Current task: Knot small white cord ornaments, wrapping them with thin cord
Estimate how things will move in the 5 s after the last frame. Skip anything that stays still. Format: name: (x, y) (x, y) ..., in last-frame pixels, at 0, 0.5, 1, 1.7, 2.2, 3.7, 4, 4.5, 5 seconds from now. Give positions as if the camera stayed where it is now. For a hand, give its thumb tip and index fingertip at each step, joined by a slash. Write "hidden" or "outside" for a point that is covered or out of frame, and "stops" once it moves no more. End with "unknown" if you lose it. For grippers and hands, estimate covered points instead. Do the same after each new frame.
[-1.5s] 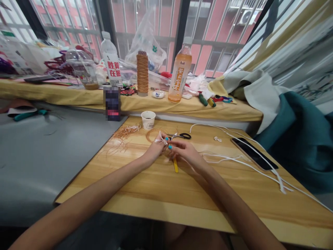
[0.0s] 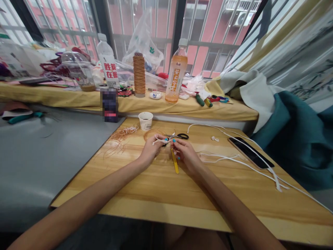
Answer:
small white knotted cord ornament: (163, 141) (172, 145) (172, 153) (170, 148) (173, 150) (174, 146) (175, 144) (172, 144) (173, 145)
left hand: (166, 141)/(165, 141) (172, 140)/(169, 144) (173, 143)/(170, 147) (173, 144)/(169, 147) (173, 144)/(171, 146) (175, 150)/(176, 143) (173, 146)/(172, 144) (172, 151)/(172, 146) (171, 151)/(171, 149)
right hand: (171, 142)/(170, 145) (181, 136)/(183, 138) (177, 137)/(176, 139) (173, 142)/(171, 148) (175, 141)/(172, 144) (178, 139)/(178, 146) (179, 137)/(179, 144) (174, 141)/(175, 149) (176, 141)/(173, 147)

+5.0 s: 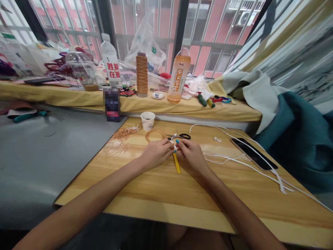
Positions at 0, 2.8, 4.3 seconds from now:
small white knotted cord ornament: (175, 145) (184, 162) (162, 134)
left hand: (173, 151)/(173, 149) (179, 159)/(187, 157) (164, 136)/(165, 135)

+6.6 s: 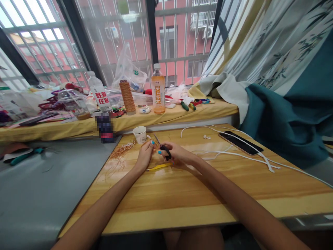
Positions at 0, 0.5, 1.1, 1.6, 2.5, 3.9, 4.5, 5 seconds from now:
small white knotted cord ornament: (150, 140) (150, 139) (150, 140) (152, 140) (152, 140) (154, 144) (162, 142) (169, 144)
black-handled scissors: (163, 148) (163, 151) (162, 152) (162, 152) (163, 154) (175, 144) stops
left hand: (155, 142)/(154, 149) (154, 142)/(155, 149) (153, 142)/(153, 149) (155, 144)/(155, 150) (154, 145)/(156, 148) (156, 145)/(157, 146) (158, 152)/(161, 137) (160, 155)/(166, 141)
right hand: (158, 153)/(159, 150) (155, 153)/(158, 153) (155, 153)/(157, 155) (155, 153)/(157, 157) (153, 152)/(158, 159) (176, 141)/(174, 132) (164, 141)/(159, 146) (167, 140)/(166, 147)

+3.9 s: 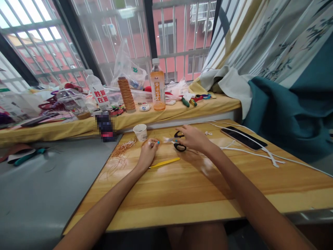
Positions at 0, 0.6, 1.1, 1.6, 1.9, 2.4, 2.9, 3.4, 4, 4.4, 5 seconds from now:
small white knotted cord ornament: (155, 142) (163, 139) (170, 141) (167, 139) (166, 140) (161, 142) (165, 141) (148, 127) (151, 133) (150, 133) (155, 134)
yellow tweezers: (165, 162) (165, 162) (165, 162) (165, 162) (165, 162) (165, 162) (165, 162) (156, 164) (161, 146) (158, 145) (162, 146)
left hand: (157, 143)/(158, 143) (160, 150)/(162, 134) (161, 152)/(167, 138) (162, 142)/(165, 146) (167, 146)/(166, 147) (170, 152)/(168, 157) (167, 149)/(169, 152) (152, 135)/(153, 135) (156, 139)/(156, 142) (155, 140)/(157, 139) (160, 142)/(160, 144)
right hand: (177, 138)/(175, 129) (165, 138)/(160, 144) (168, 137)/(167, 144) (171, 134)/(171, 139) (167, 137)/(165, 138) (163, 142)/(161, 143) (166, 136)/(166, 138) (162, 166)/(160, 164) (171, 148)/(163, 142) (173, 148)/(162, 142) (174, 146)/(168, 145)

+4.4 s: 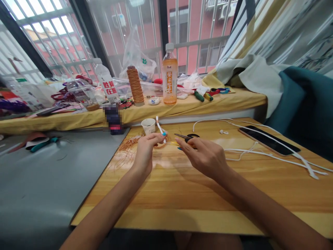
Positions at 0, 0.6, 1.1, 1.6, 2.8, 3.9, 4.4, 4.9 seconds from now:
small white knotted cord ornament: (161, 129) (167, 130) (174, 134) (169, 136) (169, 138) (171, 138) (170, 149) (173, 158)
yellow tweezers: (176, 144) (178, 145) (182, 149) (180, 151) (193, 149) stops
left hand: (166, 136)/(168, 136) (172, 139)/(172, 142) (178, 145)/(175, 144) (173, 146)/(172, 145) (176, 142)/(174, 147) (176, 144)/(175, 145) (176, 142)/(173, 143) (177, 148)/(172, 157)
right hand: (186, 147)/(174, 139) (188, 145)/(180, 143) (185, 147)/(181, 153) (181, 151)/(179, 149) (184, 152)/(176, 144) (183, 150)/(179, 148) stops

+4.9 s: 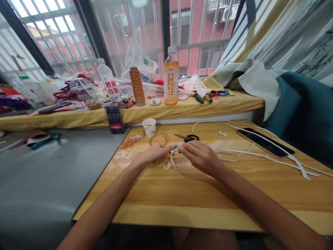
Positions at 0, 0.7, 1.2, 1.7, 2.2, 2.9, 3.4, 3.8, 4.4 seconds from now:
small white knotted cord ornament: (172, 157) (170, 147) (170, 146) (170, 146) (170, 145) (171, 145) (170, 146) (170, 146) (172, 148)
yellow tweezers: (193, 147) (188, 152) (188, 152) (190, 151) (188, 150) (189, 149) (190, 149) (190, 150) (188, 153)
left hand: (177, 147)/(171, 157) (174, 138)/(171, 141) (175, 140)/(171, 142) (175, 140)/(171, 143) (175, 139)/(170, 143) (176, 140)/(169, 146) (175, 141)/(168, 146) (176, 141)/(170, 146) (176, 144)/(172, 147)
right hand: (184, 152)/(179, 150) (178, 157)/(176, 156) (180, 153)/(178, 152) (180, 152)/(178, 152) (180, 150)/(177, 149) (180, 151)/(180, 151) (179, 150)/(177, 148) (181, 151)/(175, 149) (177, 152)/(179, 160)

